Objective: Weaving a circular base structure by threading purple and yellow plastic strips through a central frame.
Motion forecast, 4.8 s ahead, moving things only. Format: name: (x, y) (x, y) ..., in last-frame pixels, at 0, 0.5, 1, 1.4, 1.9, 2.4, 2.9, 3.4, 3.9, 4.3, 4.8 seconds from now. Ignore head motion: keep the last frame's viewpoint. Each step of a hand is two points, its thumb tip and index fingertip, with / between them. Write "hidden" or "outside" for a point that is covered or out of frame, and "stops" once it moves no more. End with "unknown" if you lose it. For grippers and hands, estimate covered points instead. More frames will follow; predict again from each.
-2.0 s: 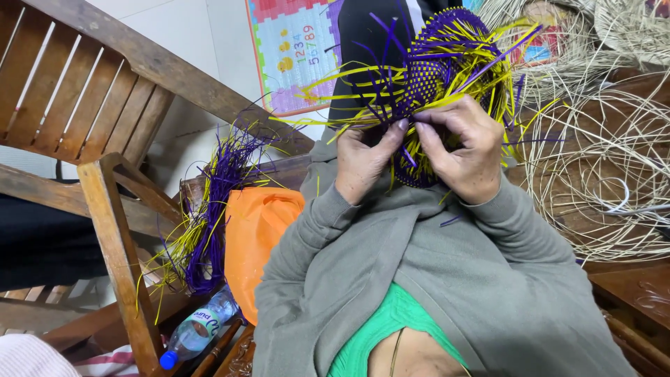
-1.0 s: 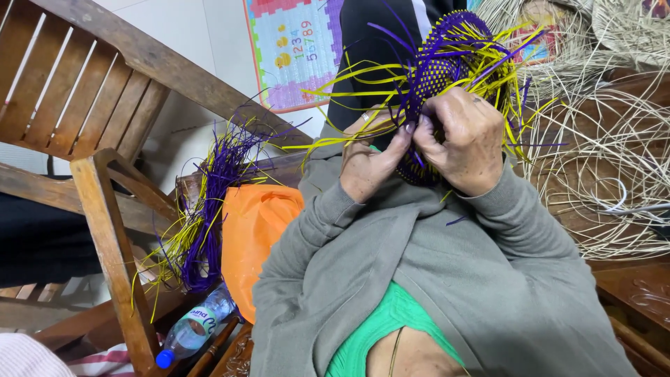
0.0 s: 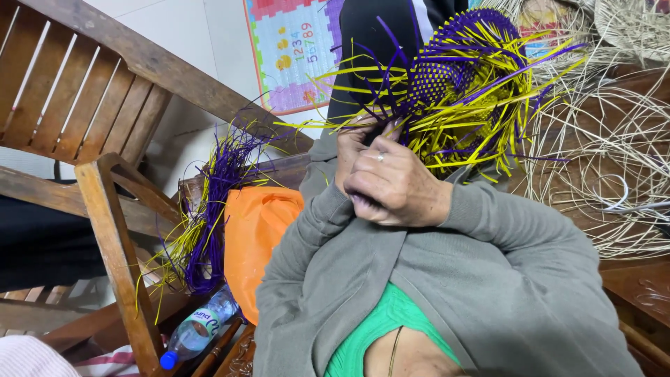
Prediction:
purple and yellow woven basket: (461, 89) (443, 86) (430, 91) (431, 88) (431, 88) (431, 88) (442, 89) (464, 84) (458, 85) (456, 86) (451, 88)
left hand: (401, 120)/(403, 119) (387, 112)/(391, 114) (339, 174)/(335, 160) (307, 167)/(308, 160) (307, 164)/(307, 162) (281, 130)/(279, 139) (348, 142)/(355, 146) (424, 110)/(397, 116) (416, 100)/(415, 103) (407, 103)/(407, 99) (406, 102)/(407, 110)
right hand: (349, 196)/(350, 191) (381, 159)/(370, 153) (350, 144)/(350, 139) (334, 157)/(332, 155) (337, 164)/(334, 161) (353, 155)/(348, 155) (431, 131)/(430, 125) (474, 109)/(467, 105) (434, 98)/(443, 102) (430, 94)/(439, 99) (426, 94)/(436, 98)

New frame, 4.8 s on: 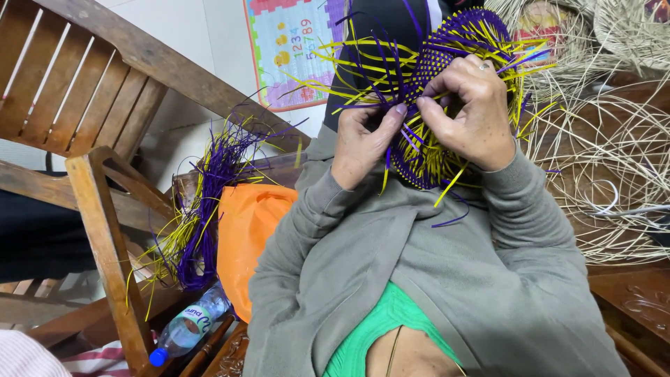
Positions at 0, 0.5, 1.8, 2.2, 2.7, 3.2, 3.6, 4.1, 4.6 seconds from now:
left hand: (402, 105)/(403, 114) (403, 106)/(402, 125) (393, 101)/(380, 133) (392, 101)/(386, 130) (381, 102)/(378, 133) (396, 100)/(399, 97) (399, 101)/(405, 99) (350, 123)/(367, 119) (316, 135)/(328, 138)
right hand: (422, 98)/(433, 102) (418, 100)/(429, 102) (421, 92)/(434, 88) (419, 96)/(427, 93) (416, 96)/(424, 88) (426, 91)/(431, 87) (423, 87)/(431, 84) (412, 90)/(427, 85) (413, 88)/(422, 82)

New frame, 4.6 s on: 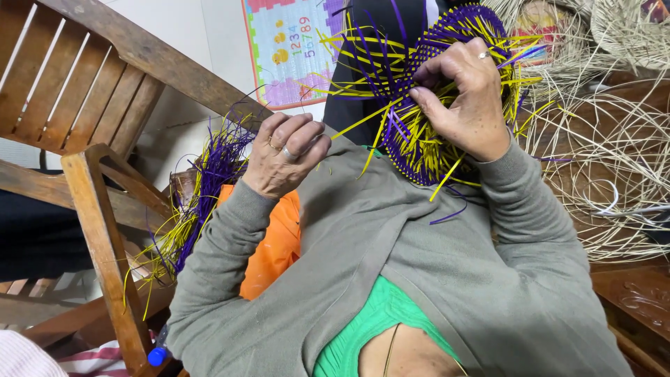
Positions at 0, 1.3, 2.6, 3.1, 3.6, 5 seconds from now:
left hand: (315, 134)/(328, 138) (402, 111)/(412, 90) (402, 90)/(346, 20) (414, 36)/outside outside (382, 110)/(378, 108)
right hand: (413, 88)/(422, 81) (443, 104)/(440, 101) (420, 138)/(419, 135) (419, 131)/(417, 127) (423, 101)/(427, 105) (409, 101)/(416, 105)

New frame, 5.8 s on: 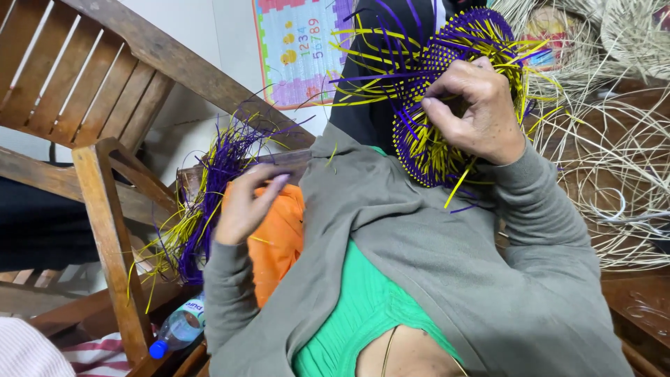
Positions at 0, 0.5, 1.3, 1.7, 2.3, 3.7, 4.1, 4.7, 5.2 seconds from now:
left hand: (284, 179)/(290, 175) (411, 111)/(412, 107) (414, 115)/(407, 101) (413, 115)/(409, 102) (412, 113)/(410, 101) (401, 110)/(396, 108) (401, 104)/(394, 110) (322, 136)/(321, 146) (398, 147)/(393, 147)
right hand: (425, 99)/(431, 104) (424, 98)/(428, 100) (426, 102)/(433, 102) (425, 102)/(435, 103) (416, 105)/(426, 100) (412, 100)/(418, 97) (413, 97)/(417, 95) (414, 88)/(415, 92) (409, 137)/(391, 127)

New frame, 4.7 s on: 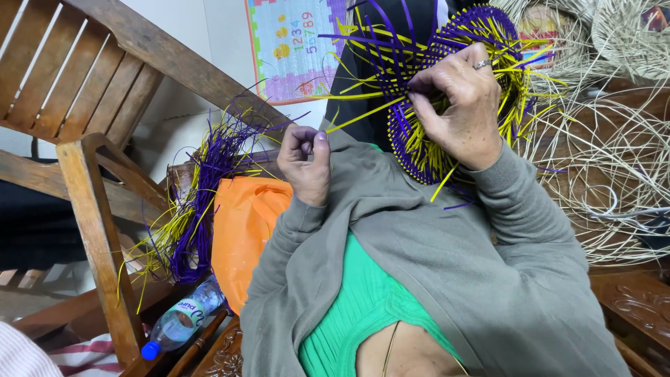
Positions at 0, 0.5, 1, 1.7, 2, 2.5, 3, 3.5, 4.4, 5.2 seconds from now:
left hand: (319, 134)/(318, 143) (399, 146)/(394, 145) (414, 102)/(388, 115) (411, 97)/(393, 118) (404, 95)/(402, 116) (405, 98)/(404, 113) (402, 100)/(407, 109) (397, 112)/(390, 103) (402, 102)/(400, 99) (333, 145)/(331, 155)
right hand: (414, 85)/(415, 89) (410, 135)/(392, 125) (434, 122)/(422, 115) (428, 97)/(433, 101) (435, 98)/(445, 106) (430, 98)/(441, 105) (415, 101)/(434, 106) (418, 95)/(427, 92) (420, 98)/(426, 94) (429, 93)/(429, 86)

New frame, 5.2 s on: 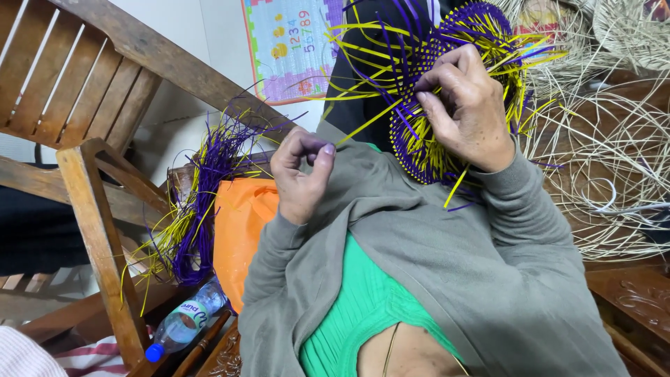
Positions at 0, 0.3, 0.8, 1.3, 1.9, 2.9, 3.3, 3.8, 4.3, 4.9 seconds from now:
left hand: (327, 147)/(326, 157) (350, 103)/(342, 105) (383, 105)/(384, 105) (387, 107)/(381, 117) (381, 110)/(370, 119) (384, 104)/(388, 104) (383, 108)/(386, 108) stops
right hand: (423, 93)/(423, 85) (414, 97)/(420, 86) (404, 104)/(412, 101) (396, 102)/(395, 96) (393, 82)/(387, 80) (395, 132)/(393, 131) (391, 124)/(401, 111) (392, 118)/(393, 105) (397, 110)/(392, 93) (389, 111)/(392, 98)

